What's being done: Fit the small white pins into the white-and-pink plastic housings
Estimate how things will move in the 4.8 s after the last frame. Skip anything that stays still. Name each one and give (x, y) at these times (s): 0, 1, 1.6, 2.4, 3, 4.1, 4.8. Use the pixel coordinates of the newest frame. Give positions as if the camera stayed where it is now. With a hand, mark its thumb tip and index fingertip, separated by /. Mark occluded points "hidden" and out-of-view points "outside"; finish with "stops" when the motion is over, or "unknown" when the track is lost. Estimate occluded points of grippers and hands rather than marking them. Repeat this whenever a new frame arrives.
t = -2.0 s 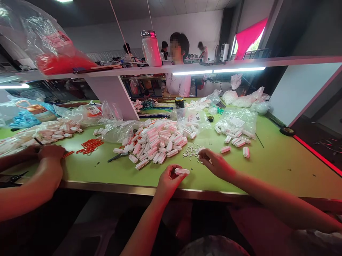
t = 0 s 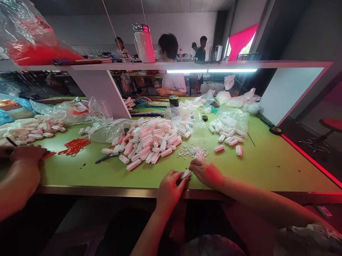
white-and-pink plastic housing: (186, 174) (185, 175) (193, 173) stops
left hand: (186, 177)/(186, 175) (186, 178)/(186, 175) (193, 175)/(192, 174) (193, 175)/(192, 173) (193, 174)/(192, 173) (193, 174)/(191, 173) (193, 173)/(193, 171)
right hand: (191, 169)/(188, 171) (194, 177)/(187, 174) (211, 152)/(209, 155) (197, 162)/(197, 163) (196, 167)/(195, 170) (210, 151)/(208, 154) (196, 165)/(196, 166)

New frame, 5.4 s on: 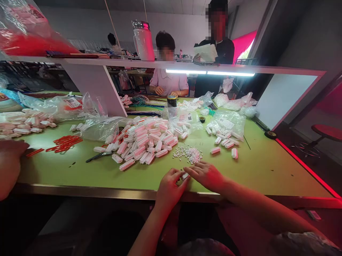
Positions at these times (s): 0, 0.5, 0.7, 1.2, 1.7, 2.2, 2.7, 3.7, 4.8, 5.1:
right hand: (190, 174)/(183, 170) (190, 179)/(181, 173) (195, 165)/(190, 162) (204, 153)/(203, 154) (192, 164)/(190, 167) (189, 170)/(188, 172) (190, 171)/(187, 172) (198, 155)/(197, 158) (192, 164)/(190, 166) (203, 150)/(201, 151)

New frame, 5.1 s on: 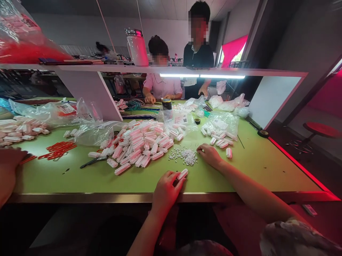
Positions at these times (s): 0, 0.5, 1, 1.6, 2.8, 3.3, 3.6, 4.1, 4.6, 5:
right hand: (199, 151)/(197, 152) (187, 163)/(185, 166) (184, 173)/(182, 174) (201, 155)/(198, 158) (183, 177)/(184, 178) (198, 155)/(196, 157) (199, 156)/(198, 158) (196, 156)/(196, 159) (184, 173)/(181, 174) (183, 174)/(180, 174)

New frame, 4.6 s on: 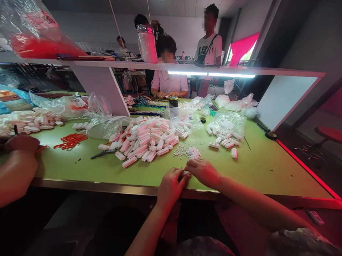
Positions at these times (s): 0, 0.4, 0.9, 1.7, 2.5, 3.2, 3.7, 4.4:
left hand: (187, 174)/(186, 173) (186, 174)/(184, 167) (186, 174)/(184, 165) (186, 175)/(188, 169) (186, 175)/(187, 170) (187, 175)/(189, 168) (186, 175)/(187, 169) (186, 174)/(186, 171)
right hand: (188, 170)/(185, 171) (187, 171)/(184, 171) (186, 171)/(184, 173) (193, 164)/(191, 166) (193, 171)/(190, 172) (203, 158)/(201, 161) (193, 163)/(193, 164) (191, 170)/(191, 172)

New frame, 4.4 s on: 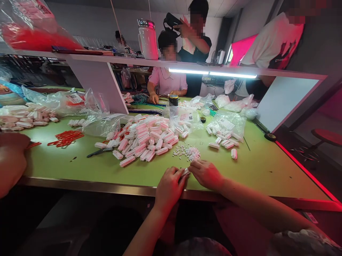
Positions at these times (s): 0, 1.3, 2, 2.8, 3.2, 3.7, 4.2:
right hand: (191, 171)/(190, 172) (191, 170)/(191, 172) (190, 174)/(189, 173) (205, 155)/(203, 154) (200, 157)/(199, 151) (200, 157)/(198, 157) (206, 154)/(203, 154)

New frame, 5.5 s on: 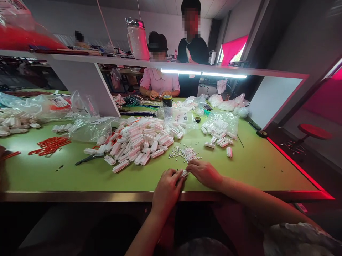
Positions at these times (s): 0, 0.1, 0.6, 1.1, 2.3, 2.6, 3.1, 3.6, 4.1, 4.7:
white-and-pink plastic housing: (183, 174) (183, 173) (184, 173) (185, 173) (182, 175) (185, 173) (186, 176) (147, 186) (177, 173) (187, 173)
left hand: (183, 177)/(184, 171) (183, 177)/(184, 172) (183, 178)/(184, 170) (183, 177)/(188, 170) (183, 177)/(182, 175) (183, 177)/(184, 170) (185, 180)/(184, 173) (145, 192)/(144, 185) (174, 176)/(175, 173) (186, 176)/(185, 173)
right hand: (189, 170)/(185, 172) (188, 170)/(186, 172) (192, 168)/(187, 166) (201, 152)/(199, 153) (187, 172)/(185, 174) (192, 167)/(187, 167) (191, 163)/(189, 165) (177, 174)/(174, 174) (188, 164)/(186, 166) (190, 167)/(190, 170)

